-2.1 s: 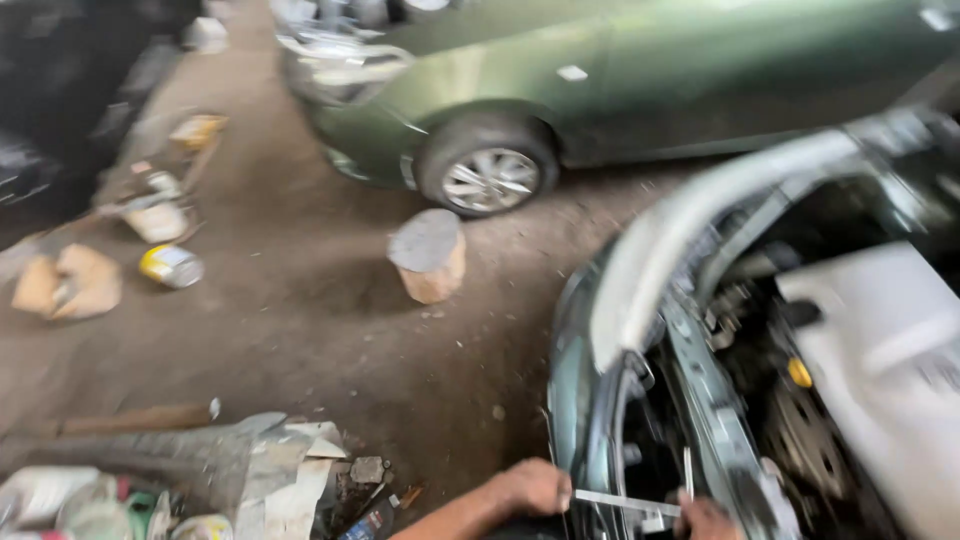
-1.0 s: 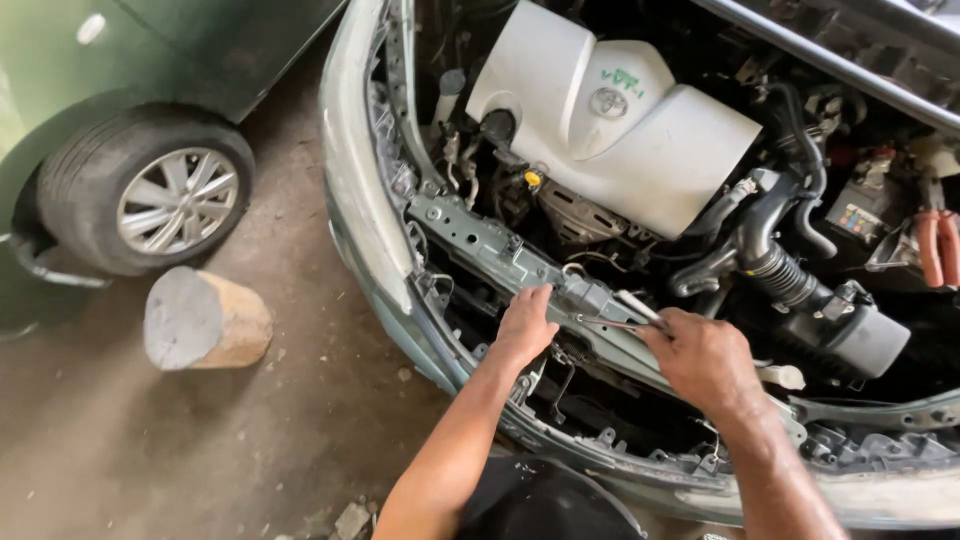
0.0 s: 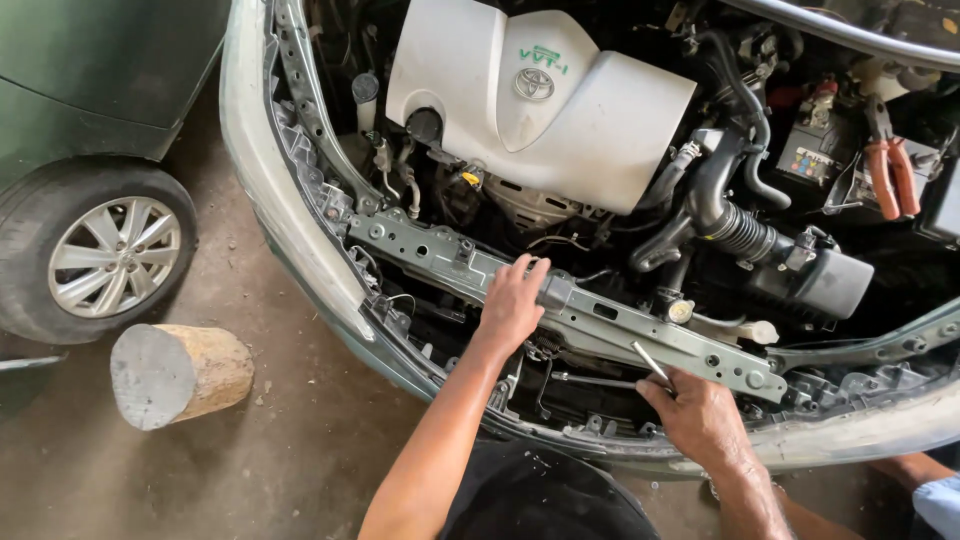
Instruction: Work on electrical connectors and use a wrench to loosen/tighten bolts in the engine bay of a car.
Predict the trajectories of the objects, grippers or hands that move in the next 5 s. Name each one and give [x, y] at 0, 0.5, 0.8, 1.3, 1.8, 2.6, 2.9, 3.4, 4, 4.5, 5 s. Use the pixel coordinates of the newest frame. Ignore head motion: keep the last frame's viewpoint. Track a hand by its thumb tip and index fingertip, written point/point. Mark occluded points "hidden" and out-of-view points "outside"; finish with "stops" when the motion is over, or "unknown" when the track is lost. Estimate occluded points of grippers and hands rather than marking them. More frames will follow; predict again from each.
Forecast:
metal T-handle socket wrench: [615, 382] [633, 379] [606, 338] [437, 256] [436, 254] [447, 241] [456, 252] [462, 266] [507, 273] [518, 271] [524, 278]
small dark bolt: hidden hidden hidden hidden hidden outside [653, 19] hidden hidden hidden hidden
left hand: [541, 307]/[540, 262] [535, 287]/[543, 272] [599, 368]/[586, 319] [455, 272]/[468, 284] [453, 274]/[460, 302] [465, 258]/[470, 289] [474, 295]/[474, 253] [477, 272]/[489, 289] [522, 300]/[513, 284] [527, 295]/[521, 286] [523, 300]/[522, 290]
right hand: [643, 386]/[652, 379] [663, 380]/[672, 373] [630, 327]/[639, 322] [759, 15]/[757, 14] outside outside [671, 13]/[654, 13] [575, 323]/[572, 316] [552, 305]/[554, 295] [546, 305]/[546, 295] [543, 311]/[541, 301]

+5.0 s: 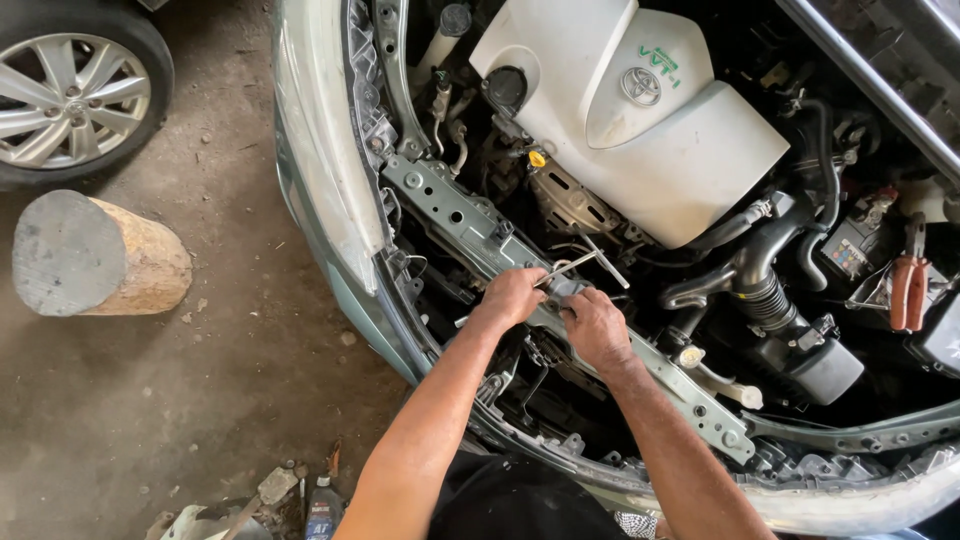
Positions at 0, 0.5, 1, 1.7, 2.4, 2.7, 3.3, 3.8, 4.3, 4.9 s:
metal T-handle socket wrench: [552, 274] [553, 272] [559, 271] [430, 340] [402, 358] [389, 369] [394, 250] [398, 348] [452, 320] [465, 304]
left hand: [546, 296]/[545, 286] [547, 296]/[546, 284] [551, 295]/[550, 283] [428, 362]/[425, 360] [403, 381]/[402, 383] [397, 387]/[397, 386] [411, 254]/[417, 267] [403, 378]/[403, 368] [453, 355]/[453, 342] [468, 334]/[468, 320]
right hand: [564, 314]/[565, 303] [556, 310]/[559, 304] [554, 305]/[563, 305] [555, 265]/[560, 267] [577, 274]/[577, 274] [566, 266]/[566, 267] [566, 273]/[564, 273] [558, 273]/[555, 274] [557, 280]/[556, 284] [559, 293]/[562, 300]

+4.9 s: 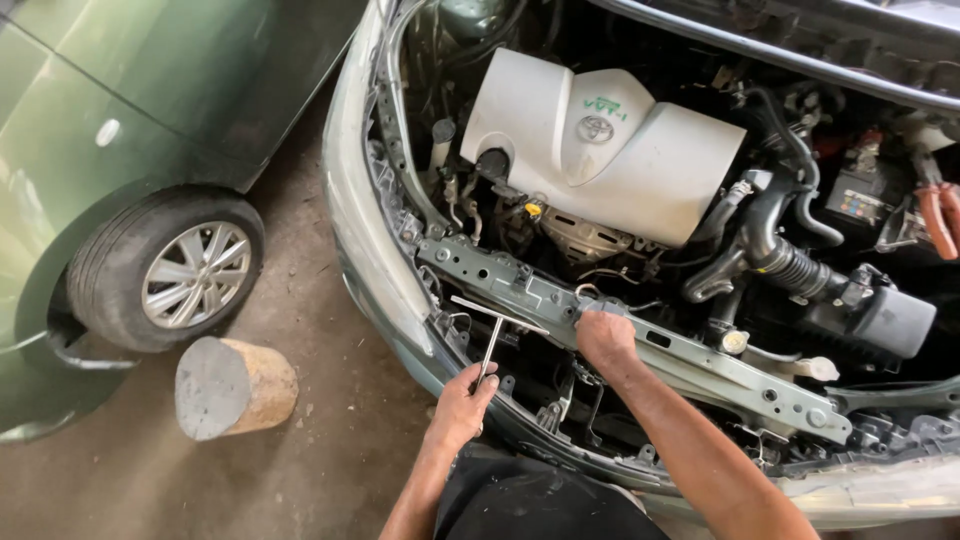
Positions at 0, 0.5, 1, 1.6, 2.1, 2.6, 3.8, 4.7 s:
metal T-handle socket wrench: [487, 355] [506, 350] [503, 349] [478, 337] [470, 333] [522, 368] [619, 339] [611, 317]
left hand: [494, 380]/[495, 369] [511, 374]/[512, 363] [508, 378]/[509, 367] [473, 366]/[478, 357] [461, 364]/[468, 355] [509, 384]/[510, 380] [582, 333]/[599, 315] [604, 318]/[611, 322]
right hand: [581, 325]/[588, 330] [579, 324]/[580, 330] [579, 321]/[579, 326] [583, 324]/[581, 328] [582, 325]/[580, 327] [577, 337]/[572, 352] [642, 371]/[657, 380] [617, 293]/[629, 303]

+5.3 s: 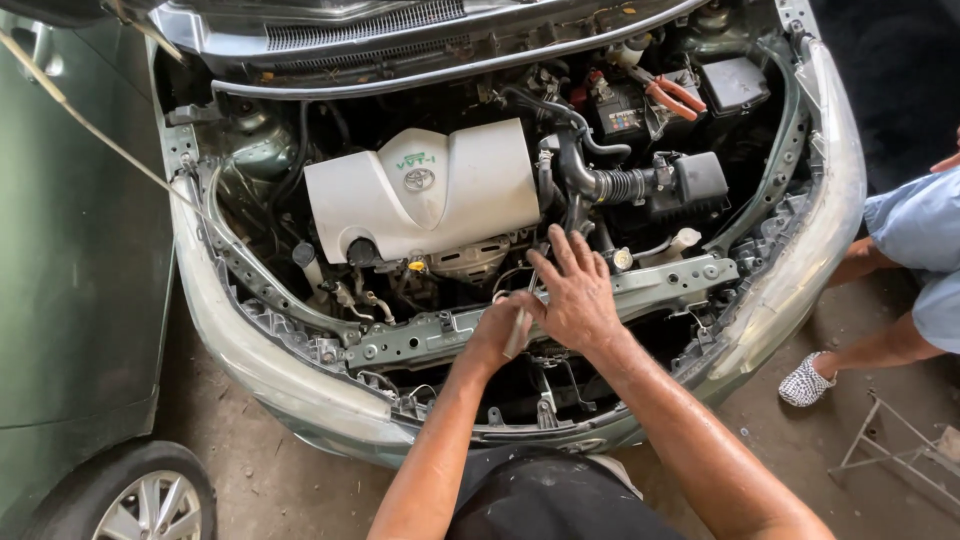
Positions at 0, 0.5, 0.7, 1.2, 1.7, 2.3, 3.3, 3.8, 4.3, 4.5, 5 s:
metal T-handle socket wrench: [522, 318] [532, 290] [537, 320] [548, 314] [541, 284] hidden [522, 296] [509, 290] [519, 313] [522, 308] [526, 302]
left hand: [524, 315]/[534, 310] [537, 320]/[541, 310] [536, 315]/[545, 310] [562, 319]/[557, 305] [552, 307]/[541, 294] [538, 312]/[543, 313] [533, 305]/[532, 299] [526, 299]/[524, 300] [546, 327]/[548, 313] [550, 320]/[548, 309] [553, 312]/[549, 293]
right hand: [524, 297]/[528, 254] [502, 341]/[516, 329] [501, 293]/[517, 270] [535, 258]/[553, 236] [523, 339]/[526, 322] [545, 267]/[560, 259] [516, 276]/[528, 251] [543, 301]/[558, 298] [520, 318]/[522, 303] [525, 314]/[555, 209] [630, 157]/outside

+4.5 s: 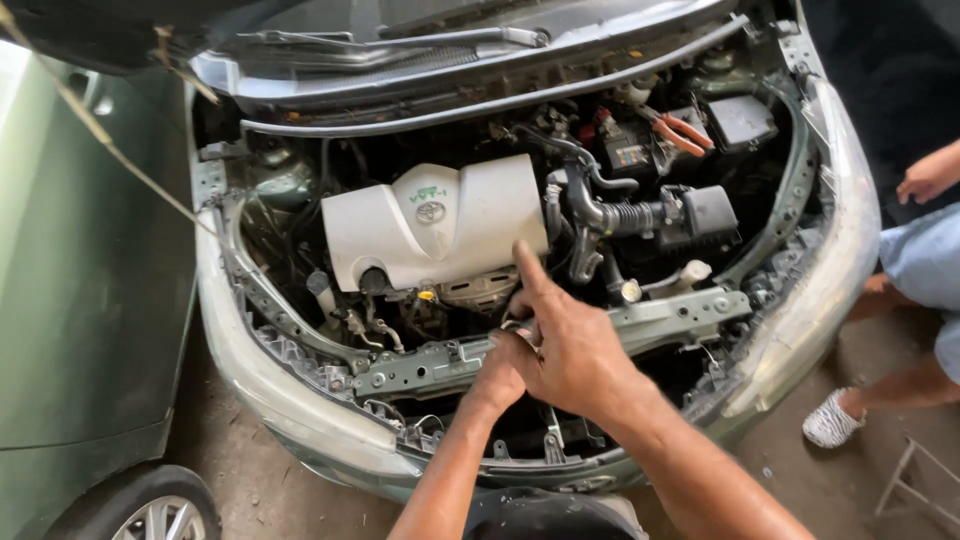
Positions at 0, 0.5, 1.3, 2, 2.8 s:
metal T-handle socket wrench: [522, 333] [527, 327] [534, 319] [520, 325] [503, 334]
left hand: [550, 346]/[549, 334] [551, 338]/[548, 318] [557, 338]/[558, 326] [520, 339]/[524, 327] [515, 339]/[516, 334]
right hand: [508, 342]/[536, 239] [562, 200]/[693, 25] [541, 320]/[535, 274] [493, 356]/[474, 271] [511, 330]/[501, 310]

